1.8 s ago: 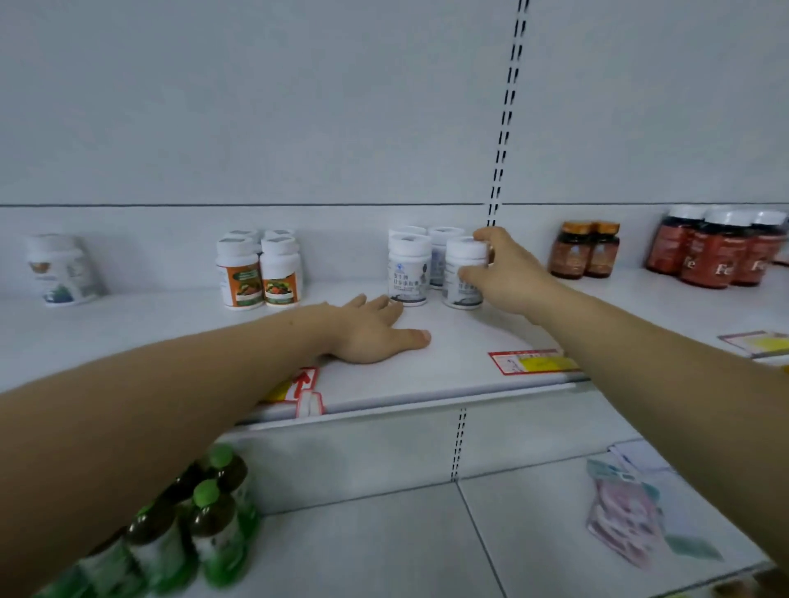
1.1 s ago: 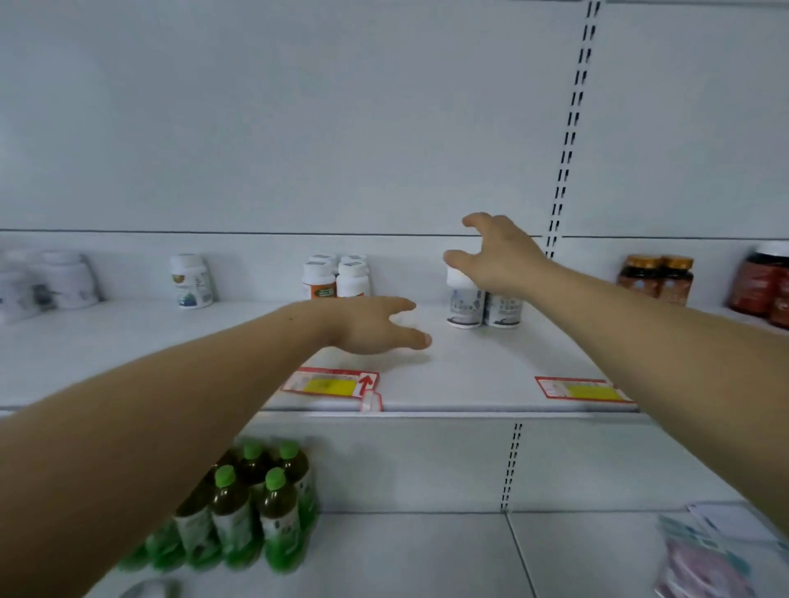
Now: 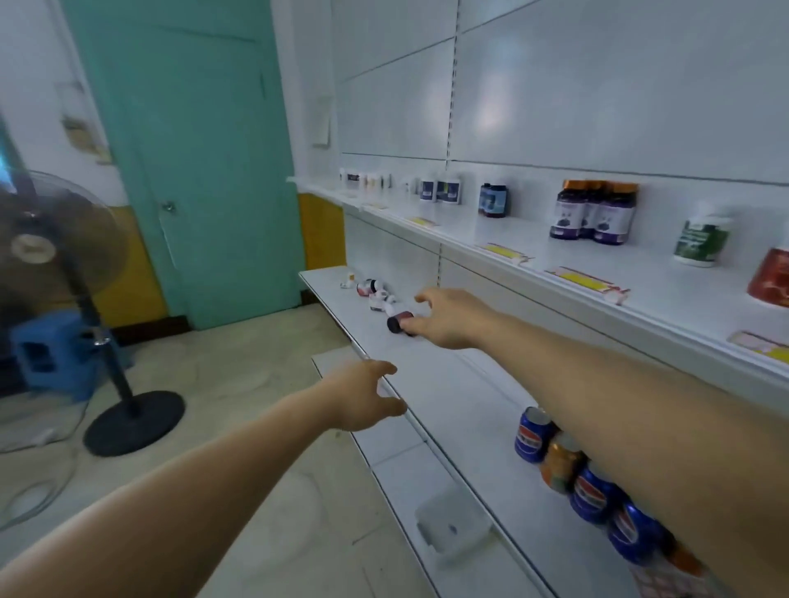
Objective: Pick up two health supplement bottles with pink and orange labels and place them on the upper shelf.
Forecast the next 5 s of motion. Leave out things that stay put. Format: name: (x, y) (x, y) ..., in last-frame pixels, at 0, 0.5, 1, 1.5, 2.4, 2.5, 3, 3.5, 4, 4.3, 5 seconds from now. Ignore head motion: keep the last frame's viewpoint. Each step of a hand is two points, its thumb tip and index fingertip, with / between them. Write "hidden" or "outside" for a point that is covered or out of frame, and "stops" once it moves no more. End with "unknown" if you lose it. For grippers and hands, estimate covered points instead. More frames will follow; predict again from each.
dark bottle with pink label and white cap: (369, 287) (369, 287) (369, 287) (369, 287) (355, 273) (348, 268) (304, 227) (271, 189) (281, 175) (299, 176) (320, 206)
white bottle with orange label: hidden (379, 307) (379, 307) (379, 307) (379, 312) (374, 310) (318, 242) (287, 195) (301, 180) (315, 181) (316, 218)
left hand: (409, 403)/(394, 364) (338, 311)/(338, 297) (326, 278)/(331, 272) (340, 277)/(349, 273) (352, 276)/(358, 275) (344, 272)/(349, 270) (299, 233)/(312, 226) (265, 198)/(280, 186) (275, 188)/(293, 165) (298, 189)/(306, 162) (312, 224)/(336, 182)
right hand: (399, 319)/(416, 295) (357, 279)/(371, 274) (355, 260)/(370, 260) (362, 276)/(368, 280) (368, 304)/(378, 306) (364, 301)/(376, 306) (310, 232)/(310, 231) (277, 184)/(277, 183) (290, 169)/(291, 164) (303, 170)/(308, 165) (300, 186)/(338, 197)

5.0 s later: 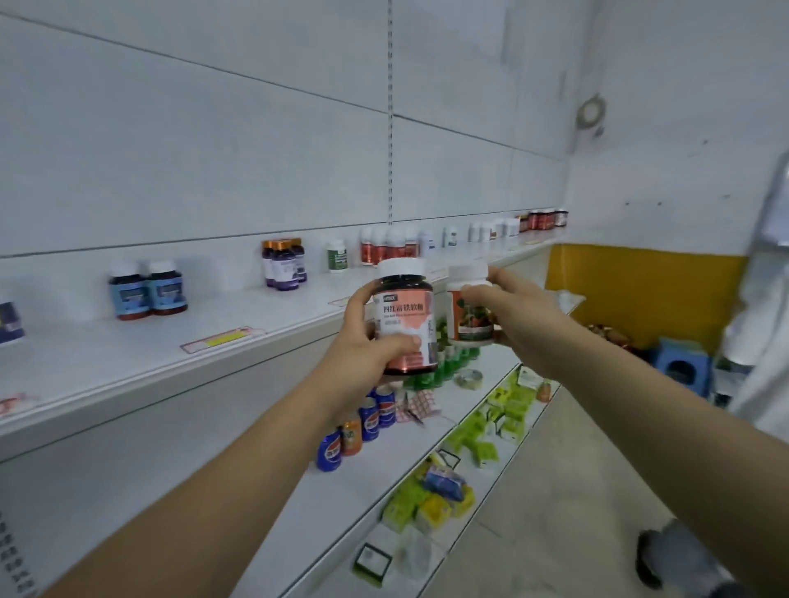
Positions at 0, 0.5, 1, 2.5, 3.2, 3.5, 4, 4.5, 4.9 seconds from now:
dark bottle with pink label and white cap: (404, 317) (507, 272) (544, 242) (506, 224) (584, 221) (607, 218) (584, 215) (571, 219) (570, 218)
white bottle with orange label: (470, 303) (540, 264) (567, 237) (494, 228) hidden hidden hidden hidden hidden
left hand: (415, 344)/(391, 280) (516, 284)/(499, 248) (551, 249)/(538, 224) (516, 230)/(500, 212) (593, 226)/(581, 212) (616, 223)/(604, 210) (591, 219)/(582, 209) (578, 222)/(568, 212) (577, 222)/(567, 211)
right hand: (452, 286)/(463, 275) (537, 248)/(540, 245) (563, 225)/(563, 225) (506, 229)/(498, 222) (589, 233)/(585, 225) (611, 228)/(607, 222) (589, 225)/(585, 219) (575, 226)/(568, 225) (576, 226)/(569, 228)

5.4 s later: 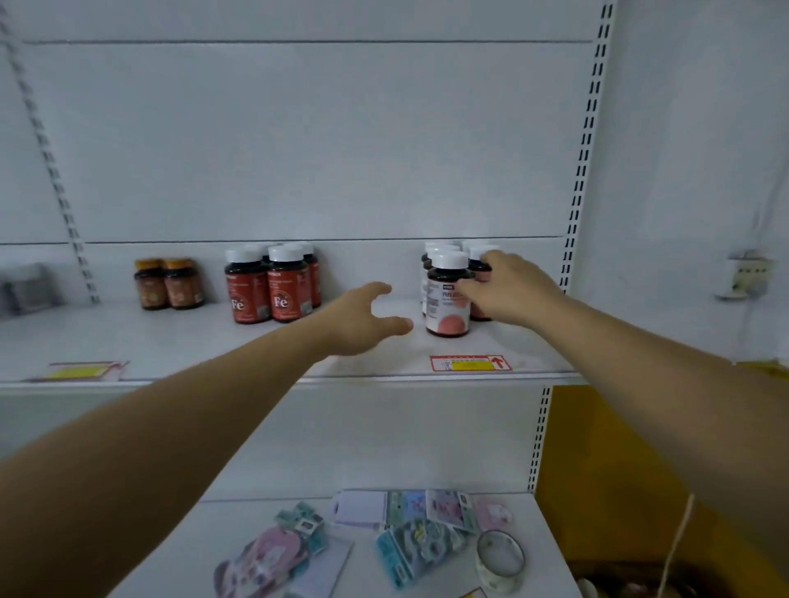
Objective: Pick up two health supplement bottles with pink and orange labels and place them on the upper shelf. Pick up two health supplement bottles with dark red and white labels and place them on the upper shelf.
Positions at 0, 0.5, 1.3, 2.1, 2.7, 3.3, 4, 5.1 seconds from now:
dark bottle with pink label and white cap: (449, 293) (321, 330) (419, 319) (459, 298) (430, 322) hidden hidden hidden
left hand: (413, 319)/(389, 282) (101, 360)/(106, 316) (398, 304)/(369, 285) (459, 310)/(440, 255) (278, 343)/(274, 302) outside outside outside
right hand: (452, 279)/(475, 267) (245, 296)/(281, 269) (421, 315)/(437, 282) (495, 345)/(511, 327) (305, 265)/(339, 239) outside outside outside

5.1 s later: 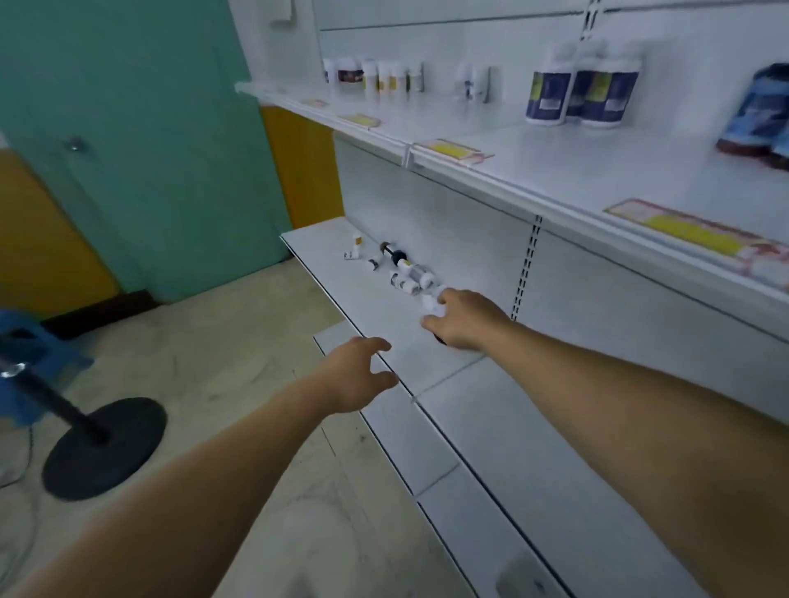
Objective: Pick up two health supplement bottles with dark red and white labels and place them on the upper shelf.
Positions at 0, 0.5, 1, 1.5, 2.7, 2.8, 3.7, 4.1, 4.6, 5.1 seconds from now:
small white bottle with dark red label: (372, 264) (372, 264) (372, 264) (366, 259) (160, 96) (164, 93) (264, 62) (307, 61) (287, 55) (264, 47)
white bottle with gold emblem and teal pattern: (404, 284) (404, 284) (398, 279) (398, 288) (191, 99) (194, 97) (277, 61) (314, 66) (310, 48) (288, 55)
left hand: (397, 373)/(389, 342) (327, 281)/(333, 273) (365, 263)/(373, 249) (364, 263)/(374, 252) (194, 98)/(194, 78) (196, 94)/(198, 76) (290, 78)/(294, 58) (330, 77)/(338, 58) (318, 76)/(336, 48) (278, 92)/(304, 85)
right hand: (421, 317)/(437, 299) (365, 262)/(385, 265) (382, 278)/(409, 270) (389, 280)/(401, 279) (171, 82)/(201, 91) (181, 82)/(199, 91) (279, 56)/(281, 39) (311, 64)/(325, 42) (310, 45)/(327, 21) (298, 52)/(308, 28)

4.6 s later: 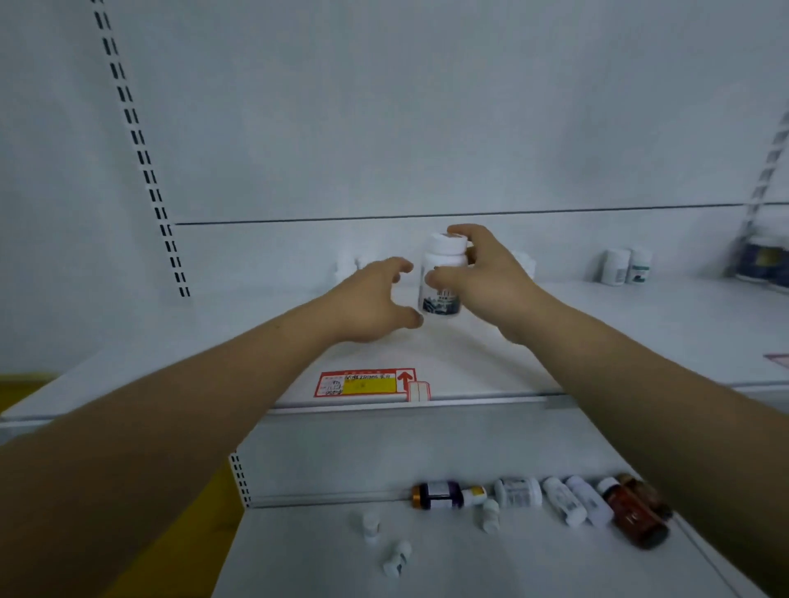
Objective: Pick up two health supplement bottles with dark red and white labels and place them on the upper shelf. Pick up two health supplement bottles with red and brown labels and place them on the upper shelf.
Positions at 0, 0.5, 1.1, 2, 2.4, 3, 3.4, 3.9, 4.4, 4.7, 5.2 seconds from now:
small white bottle with dark red label: (406, 299) (461, 307) hidden hidden hidden hidden hidden hidden hidden hidden hidden
white bottle with gold emblem and teal pattern: (444, 274) outside outside outside outside outside outside outside stops
left hand: (424, 313)/(412, 259) outside outside outside outside outside outside outside outside outside outside
right hand: (426, 269)/(444, 225) outside outside outside outside outside outside outside outside outside outside

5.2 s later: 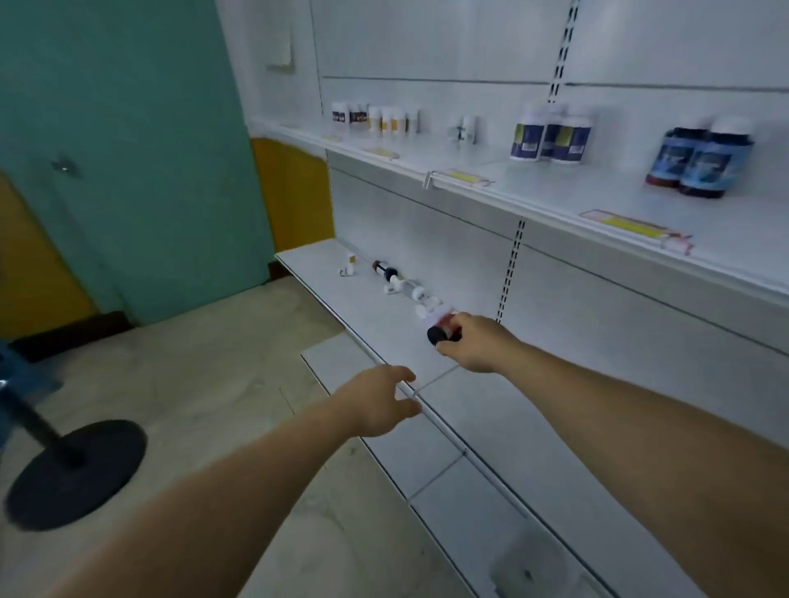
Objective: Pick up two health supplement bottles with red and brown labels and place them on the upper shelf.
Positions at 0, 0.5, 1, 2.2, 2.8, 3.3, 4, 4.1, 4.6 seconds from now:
red Fe bottle with white cap: (441, 329) (441, 329) (446, 326) (273, 172) hidden hidden hidden hidden hidden
brown bottle with orange-gold cap: (467, 335) (467, 335) (466, 334) (369, 231) hidden hidden hidden hidden hidden
left hand: (421, 401)/(412, 372) (394, 334)/(399, 324) (449, 326)/(443, 331) (232, 170)/(320, 178) unknown
right hand: (432, 344)/(449, 326) (437, 318)/(454, 316) (462, 325)/(467, 339) (364, 218)/(349, 210) unknown

